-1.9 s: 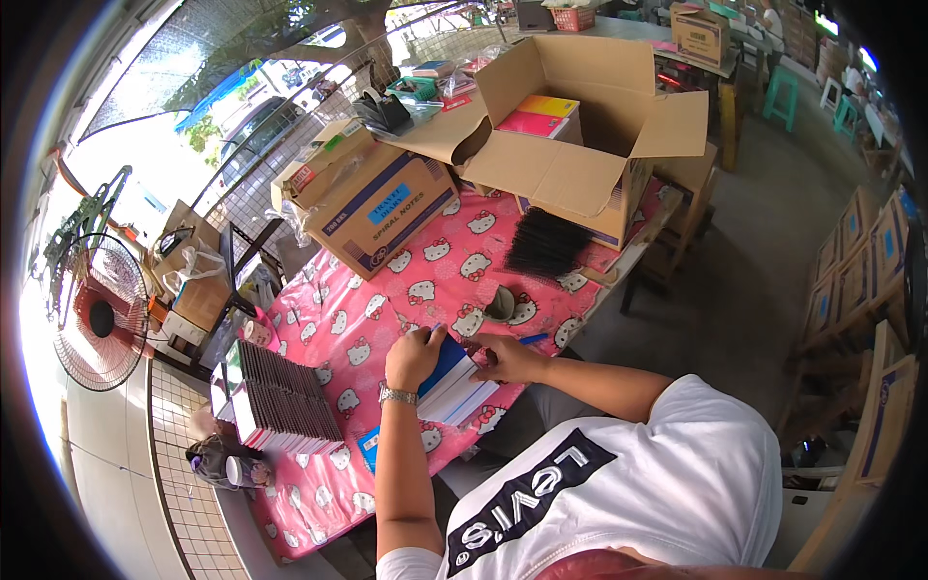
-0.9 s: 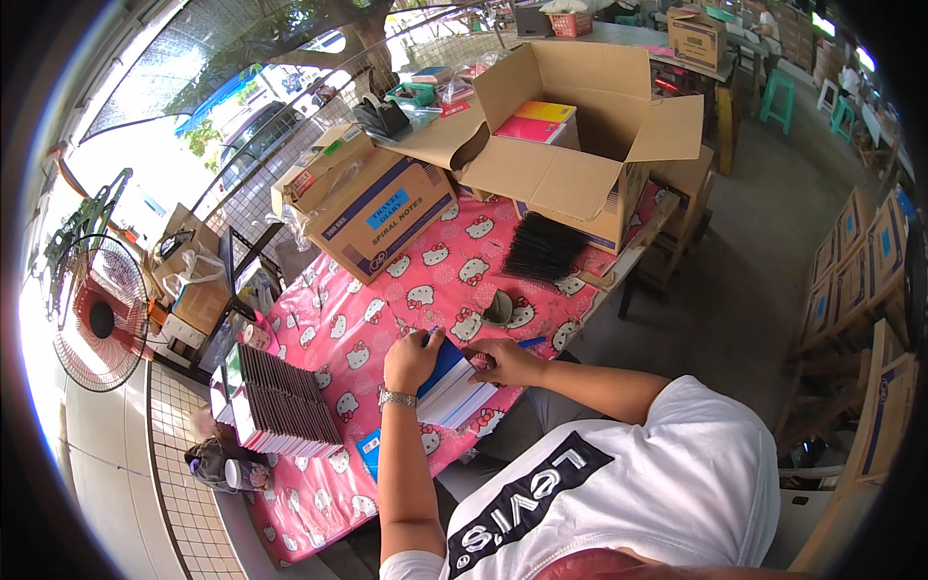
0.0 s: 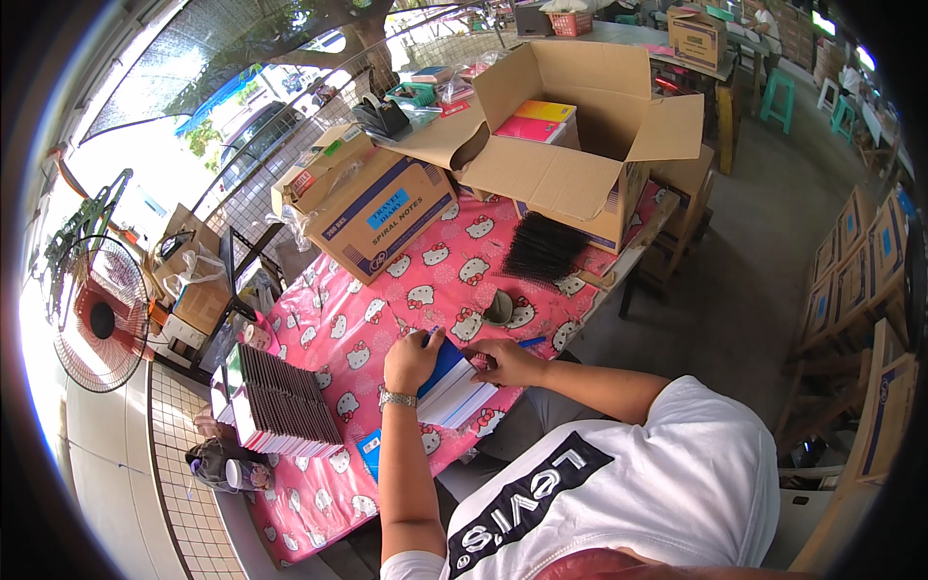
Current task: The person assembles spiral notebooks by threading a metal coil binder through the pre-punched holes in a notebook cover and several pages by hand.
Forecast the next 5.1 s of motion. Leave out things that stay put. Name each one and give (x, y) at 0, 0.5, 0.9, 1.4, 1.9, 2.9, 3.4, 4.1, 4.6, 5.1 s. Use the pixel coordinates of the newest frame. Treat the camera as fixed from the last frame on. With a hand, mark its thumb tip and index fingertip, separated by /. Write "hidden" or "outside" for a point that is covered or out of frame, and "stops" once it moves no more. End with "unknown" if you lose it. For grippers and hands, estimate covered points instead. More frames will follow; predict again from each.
blue-covered stack of punched notebook pages: (442, 365) (442, 365) (442, 365) (442, 365) (442, 365) (442, 365) (442, 365) (442, 365) (425, 359) (417, 361)
left hand: (441, 330)/(428, 342) (441, 330)/(428, 342) (442, 329)/(428, 343) (442, 329)/(428, 343) (445, 329)/(431, 340) (445, 333)/(434, 348) (445, 332)/(433, 345) (413, 323)/(419, 319) (458, 388)/(449, 344) (453, 388)/(437, 348)
right hand: (475, 383)/(466, 355) (475, 384)/(465, 353) (476, 383)/(466, 354) (474, 380)/(465, 352) (500, 312)/(497, 294) (510, 310)/(505, 300) (510, 309)/(504, 299) (504, 289)/(502, 278) (482, 351)/(481, 359) (476, 351)/(473, 358)

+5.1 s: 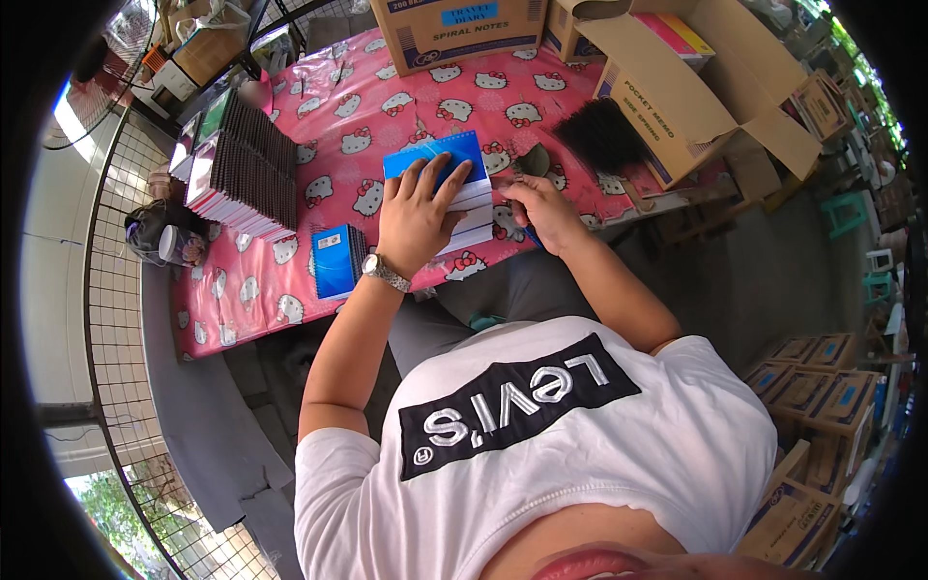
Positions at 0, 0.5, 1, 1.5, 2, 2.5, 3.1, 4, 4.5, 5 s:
blue-covered stack of punched notebook pages: (436, 165) (434, 165) (431, 159) (431, 159) (429, 158) (429, 158) (428, 158) (419, 136) (396, 133) (421, 160)
left hand: (458, 213)/(469, 160) (458, 211)/(463, 159) (457, 207)/(459, 156) (456, 205)/(455, 156) (457, 203)/(452, 153) (455, 202)/(450, 154) (455, 202)/(451, 155) (390, 170)/(423, 139) (355, 130)/(391, 112) (413, 139)/(430, 126)
right hand: (504, 188)/(496, 192) (503, 185)/(489, 184) (502, 184)/(489, 180) (493, 182)/(486, 182) (491, 182)/(485, 172) (489, 184)/(482, 171) (489, 169)/(483, 174) (462, 170)/(479, 142) outside outside

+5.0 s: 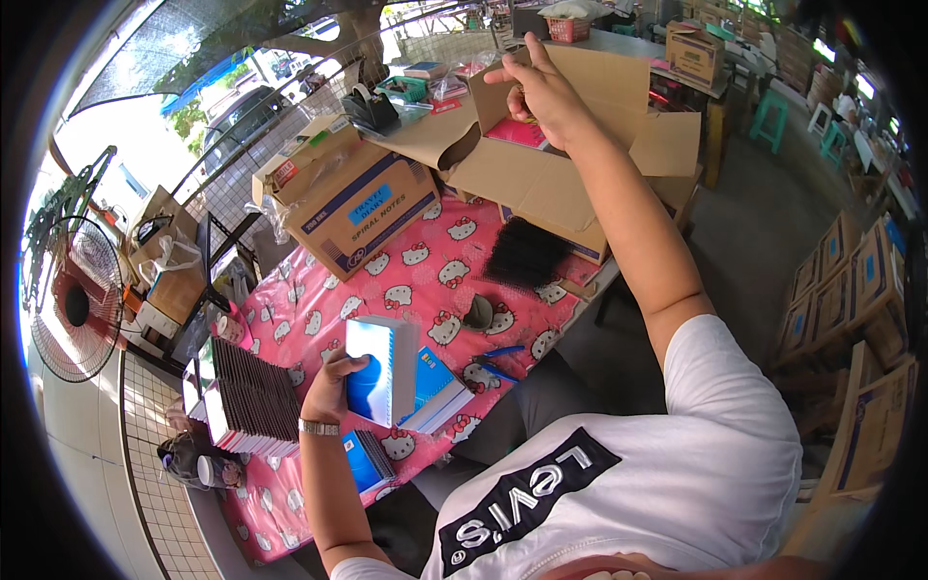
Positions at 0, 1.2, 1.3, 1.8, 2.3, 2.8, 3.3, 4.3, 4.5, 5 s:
blue-covered stack of punched notebook pages: (380, 370) (405, 384) (408, 380) (407, 385) (418, 396) (412, 409) (417, 420) (414, 409) stops
left hand: (364, 359)/(375, 339) (399, 367)/(405, 366) (402, 363)/(407, 362) (404, 370)/(407, 364) (413, 386)/(410, 367) (409, 403)/(406, 381) (420, 410)/(412, 398) (417, 400)/(414, 380) (415, 397)/(412, 380) (411, 391)/(412, 376)
right hand: (505, 59)/(535, 43) (474, 275)/(466, 262) (492, 298)/(486, 287) (502, 299)/(497, 290) (441, 228)/(436, 211) (488, 13)/(489, 11) (487, 79)/(485, 81) (502, 44)/(491, 44) (508, 39)/(493, 39) (504, 59)/(494, 53)

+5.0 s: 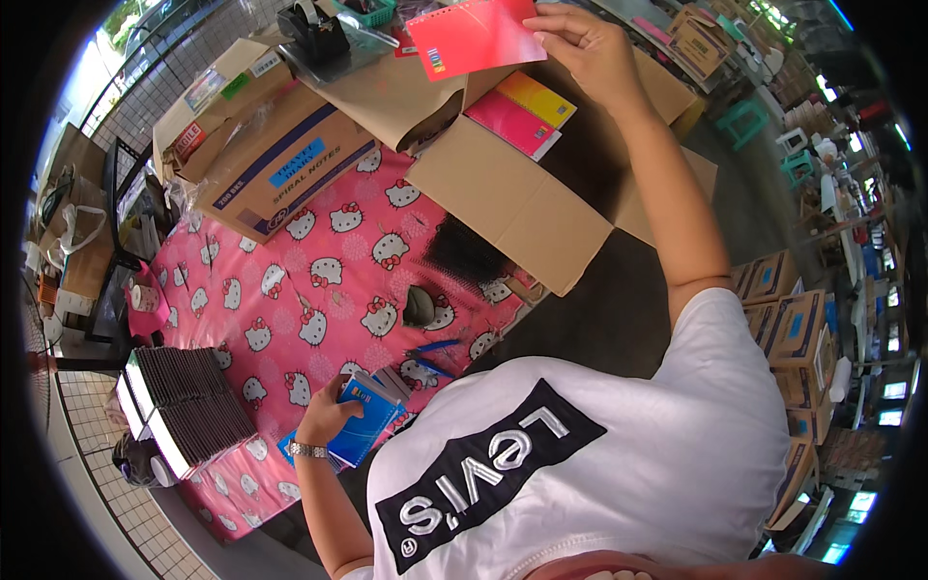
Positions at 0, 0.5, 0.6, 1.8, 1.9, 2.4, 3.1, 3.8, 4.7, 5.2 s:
blue-covered stack of punched notebook pages: (361, 419) (366, 418) (363, 412) (355, 416) (348, 416) (355, 425) (363, 436) stops
red punched notebook cover: (476, 35) (437, 7) (456, 31) (436, 46) (439, 43) stops
left hand: (359, 409)/(352, 381) (362, 409)/(353, 379) (361, 407)/(352, 377) (369, 404)/(355, 380) (366, 401)/(354, 377) (364, 416)/(351, 389) (367, 434)/(355, 406) stops
right hand: (539, 35)/(527, 22) outside (463, 4)/(465, 7) (469, 42)/(462, 36) (462, 52)/(454, 50) (512, 10)/(508, 11) (477, 20)/(464, 10) (472, 10)/(467, 9) (472, 18)/(468, 15) (469, 10)/(461, 12)

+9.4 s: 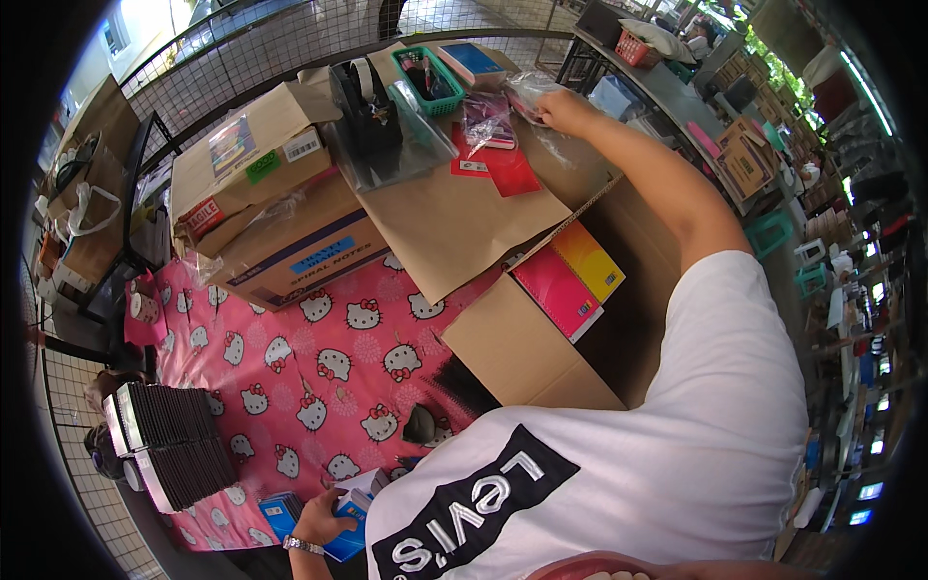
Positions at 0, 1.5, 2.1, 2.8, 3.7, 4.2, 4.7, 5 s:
blue-covered stack of punched notebook pages: (348, 523) (356, 519) (360, 521) (359, 521) (356, 519) (353, 521) (349, 514) (340, 494)
red punched notebook cover: (510, 170) (541, 186) (565, 164) (529, 168) (401, 287) (406, 404) (423, 458) (484, 445)
left hand: (355, 525)/(342, 495) (359, 524)/(346, 491) (361, 525)/(347, 492) (361, 525)/(349, 490) (359, 518)/(349, 483) (356, 518)/(348, 486) (351, 509)/(339, 475) (338, 489)/(341, 483)
right hand: (543, 115)/(542, 110) (496, 182)/(495, 177) (521, 148)/(526, 146) (479, 163)/(482, 161) (427, 232)/(379, 232) (466, 418)/(469, 435) (478, 450)/(479, 465) (508, 445)/(506, 448)

